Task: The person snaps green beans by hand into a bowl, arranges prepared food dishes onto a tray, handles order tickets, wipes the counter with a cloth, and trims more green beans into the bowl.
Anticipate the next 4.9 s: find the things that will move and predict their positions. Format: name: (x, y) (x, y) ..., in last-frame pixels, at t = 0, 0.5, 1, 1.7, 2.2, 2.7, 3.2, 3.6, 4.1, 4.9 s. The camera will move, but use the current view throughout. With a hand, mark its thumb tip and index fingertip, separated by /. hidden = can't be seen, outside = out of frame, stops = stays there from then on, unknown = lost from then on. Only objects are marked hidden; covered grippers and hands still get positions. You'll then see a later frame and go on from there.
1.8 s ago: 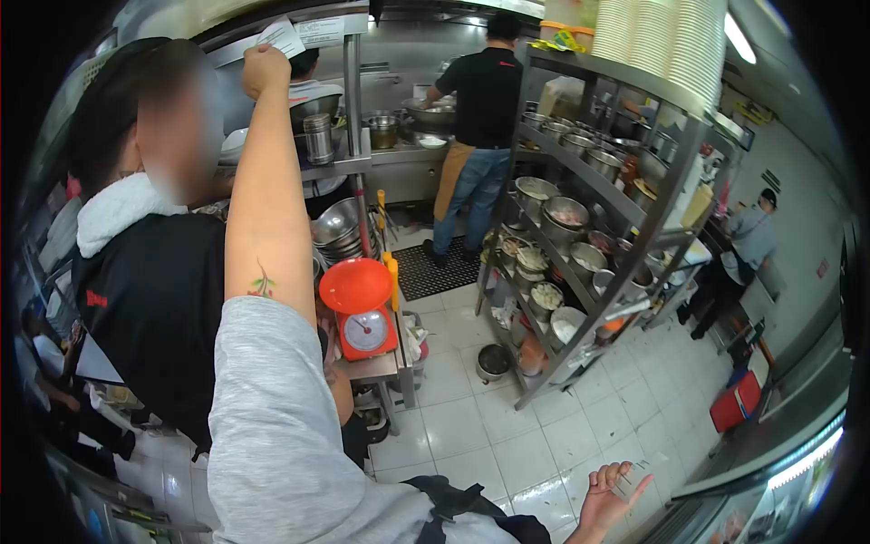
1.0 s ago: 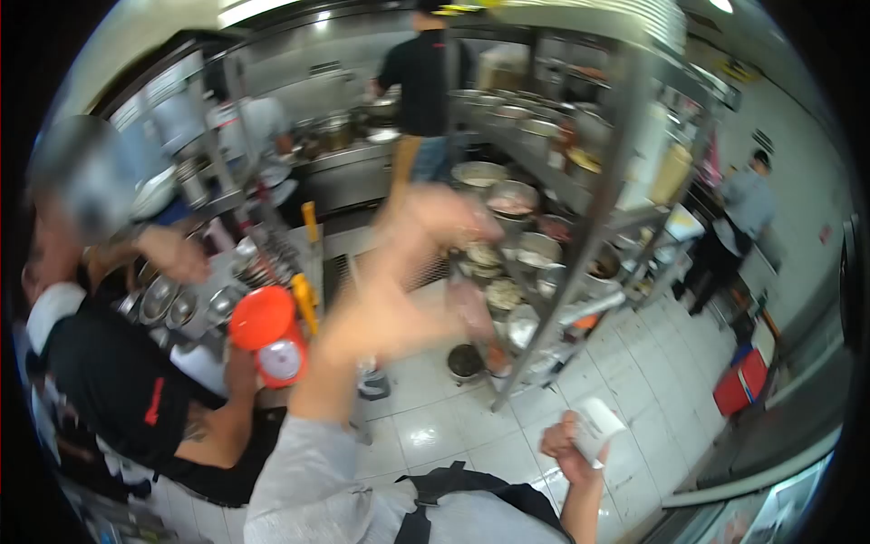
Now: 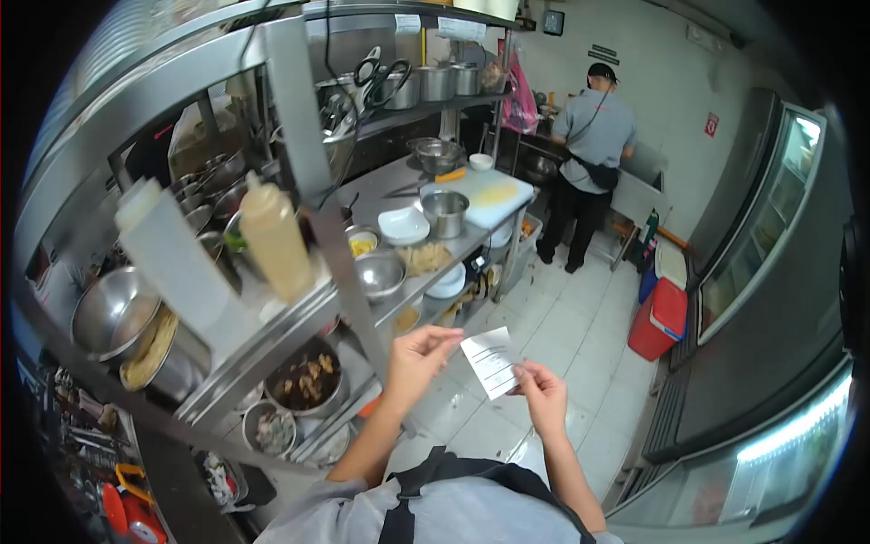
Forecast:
white paper order ticket: (492, 362) (430, 79) (369, 26) (381, 27) hidden hidden hidden hidden hidden hidden
glass refrigerator door: (761, 462) (761, 462) (761, 462) (761, 462) (761, 462) (761, 462) (750, 457) (753, 479) (749, 444) (744, 530)
left hand: (454, 341)/(456, 333) (432, 305)/(442, 310) (418, 302)/(424, 297) (404, 339)/(411, 340) (406, 517)/(404, 520) outside outside outside outside outside
right hand: (519, 370)/(514, 364) (446, 90)/(445, 96) (378, 28)/(375, 32) (492, 333)/(471, 334) outside outside unknown

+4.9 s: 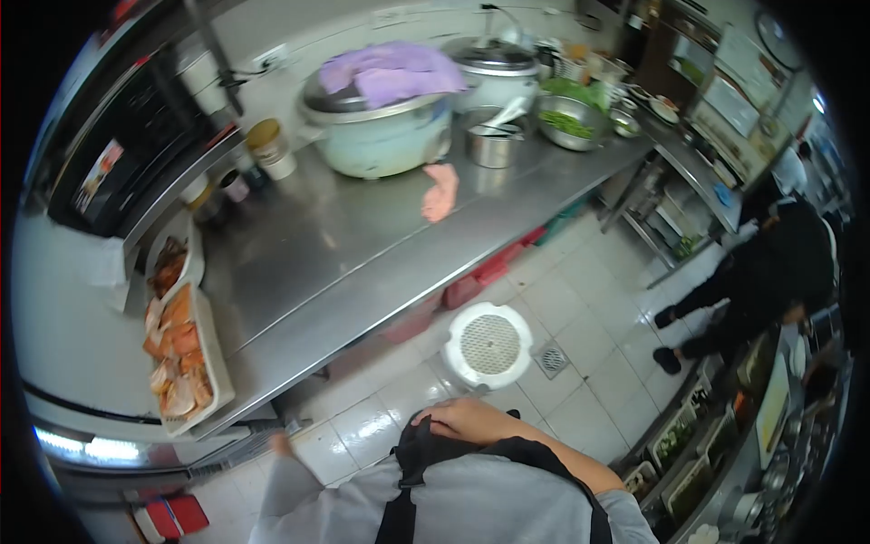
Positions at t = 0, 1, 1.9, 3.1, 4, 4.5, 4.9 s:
small pink cloth: (439, 192) (448, 170) (479, 166) stops
green bean: hidden hidden hidden (618, 95) (627, 110) stops
left hand: (290, 416)/(288, 414) (442, 181)/(433, 189) (643, 166)/(634, 153) (617, 99)/(615, 96) (624, 102)/(621, 106) (625, 102)/(624, 105) (632, 104)/(631, 101)
right hand: (427, 429)/(421, 422) (619, 241)/(610, 237) (661, 150)/(654, 148) (624, 94)/(620, 89) (632, 113)/(629, 118) (630, 104)/(629, 108) (622, 103)/(622, 106)

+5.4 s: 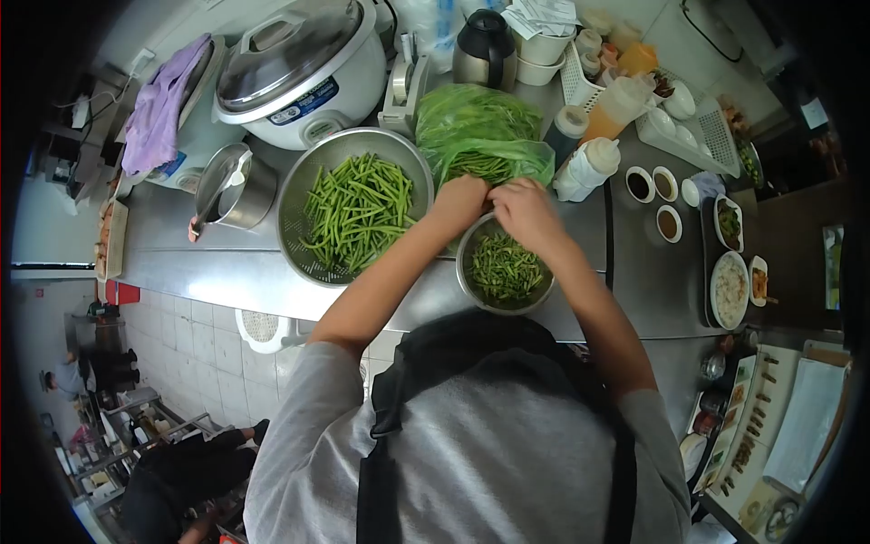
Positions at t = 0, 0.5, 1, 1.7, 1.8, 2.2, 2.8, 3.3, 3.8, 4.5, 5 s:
green bean: hidden hidden (482, 216) (511, 265) (519, 271) (490, 251) (475, 284) (440, 246) hidden hidden hidden
left hand: (481, 204)/(480, 201) (481, 194)/(482, 188) (482, 230)/(487, 203) (506, 262)/(514, 245) (516, 270)/(523, 254) (488, 228)/(486, 212) (479, 252)/(498, 231) (434, 217)/(441, 181) (454, 189)/(455, 186) (461, 182)/(464, 179) (475, 238)/(473, 228)
right hand: (497, 203)/(493, 194) (519, 204)/(521, 175) (502, 231)/(503, 224) (527, 267)/(510, 274) (543, 256)/(520, 266) (508, 268)/(488, 278) (469, 302)/(473, 304) (508, 290)/(500, 293) (509, 263)/(517, 260) (607, 511)/(596, 496) (529, 310)/(517, 280)

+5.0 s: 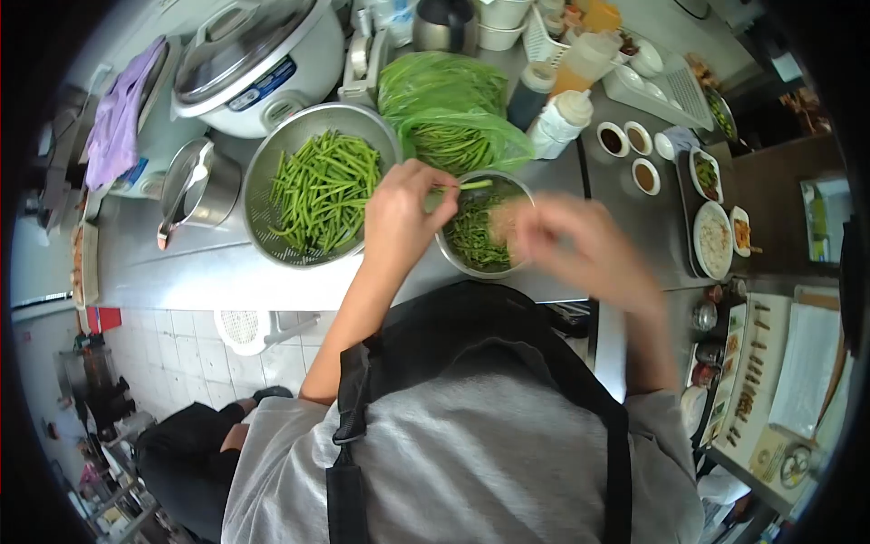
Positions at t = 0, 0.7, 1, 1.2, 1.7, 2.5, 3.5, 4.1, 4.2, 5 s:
green bean: (465, 186) (481, 202) (486, 201) (490, 200) hidden hidden hidden hidden hidden hidden
green bean: hidden hidden hidden hidden hidden (481, 151) (505, 207) (480, 186) (470, 203) (485, 216)
left hand: (451, 194)/(448, 184) (472, 215)/(468, 164) (489, 207)/(492, 192) (485, 210)/(488, 199) (452, 161)/(451, 161) (457, 145)/(458, 136) (493, 212)/(511, 184) (488, 200)/(498, 178) (476, 185)/(484, 165) (476, 227)/(484, 216)
right hand: (520, 255)/(503, 225) (508, 208)/(499, 199) (508, 209)/(503, 200) (507, 213)/(504, 202) (519, 210)/(518, 208) (507, 172)/(506, 166) (522, 213)/(509, 225) (525, 213)/(507, 217) (522, 216)/(516, 209) (507, 215)/(492, 233)

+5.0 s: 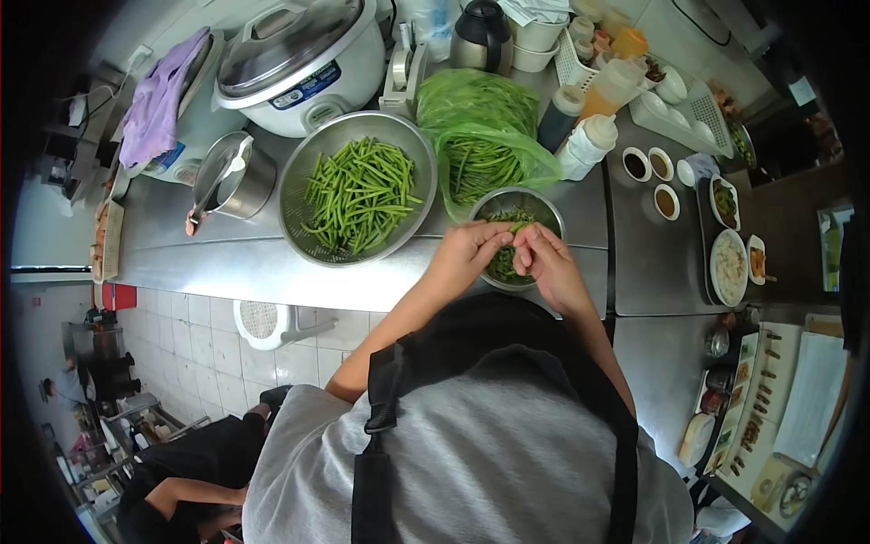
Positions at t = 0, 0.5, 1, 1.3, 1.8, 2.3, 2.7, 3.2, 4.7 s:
green bean: hidden hidden hidden (520, 221) (504, 231) (512, 242) hidden hidden hidden
left hand: (504, 238)/(512, 229) (443, 162)/(438, 156) (490, 173)/(499, 154) (516, 224)/(549, 186) (503, 221)/(493, 179) (506, 244)/(524, 223) (402, 193)/(402, 171) (469, 183)/(472, 181) (530, 242)/(548, 226)
right hand: (534, 229)/(519, 245) (537, 227)/(536, 229) (551, 217)/(547, 210) (524, 231)/(524, 241) (537, 233)/(532, 228) (516, 247)/(510, 254) (539, 231)/(535, 221) (547, 233)/(550, 238) (539, 250)/(540, 257)

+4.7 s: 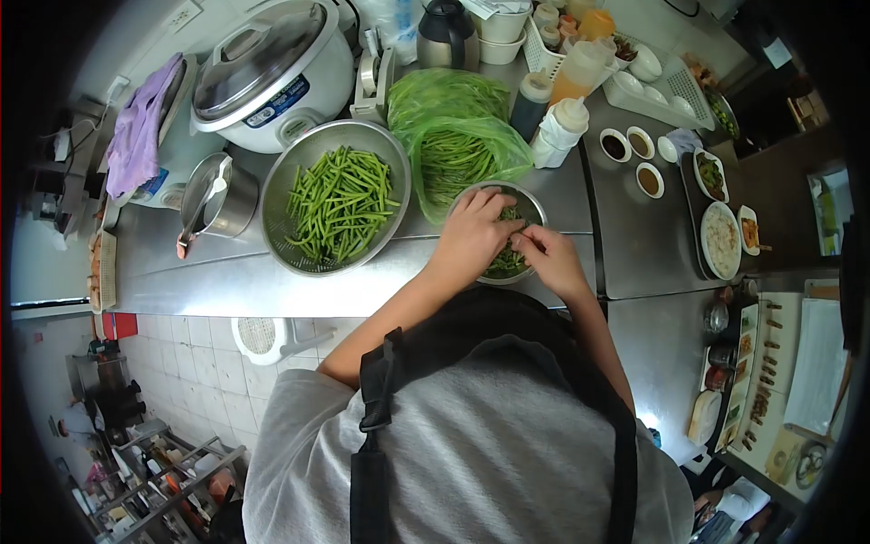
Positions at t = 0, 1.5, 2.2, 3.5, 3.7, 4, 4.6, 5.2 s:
green bean: (511, 235) (493, 222) hidden hidden hidden hidden hidden hidden
green bean: hidden hidden hidden (489, 197) (501, 215) (479, 214) (476, 213) hidden
left hand: (506, 233)/(522, 215) (481, 227)/(469, 212) (443, 180)/(447, 177) (481, 199)/(484, 187) (492, 222)/(493, 215) (479, 210)/(480, 204) (481, 213)/(484, 219) (443, 180)/(441, 176)
right hand: (517, 241)/(520, 247) (513, 221)/(501, 229) (517, 215)/(522, 224) (507, 211)/(508, 228) (519, 204)/(507, 224) (516, 212)/(501, 228) (507, 214)/(496, 231) (515, 214)/(514, 213)

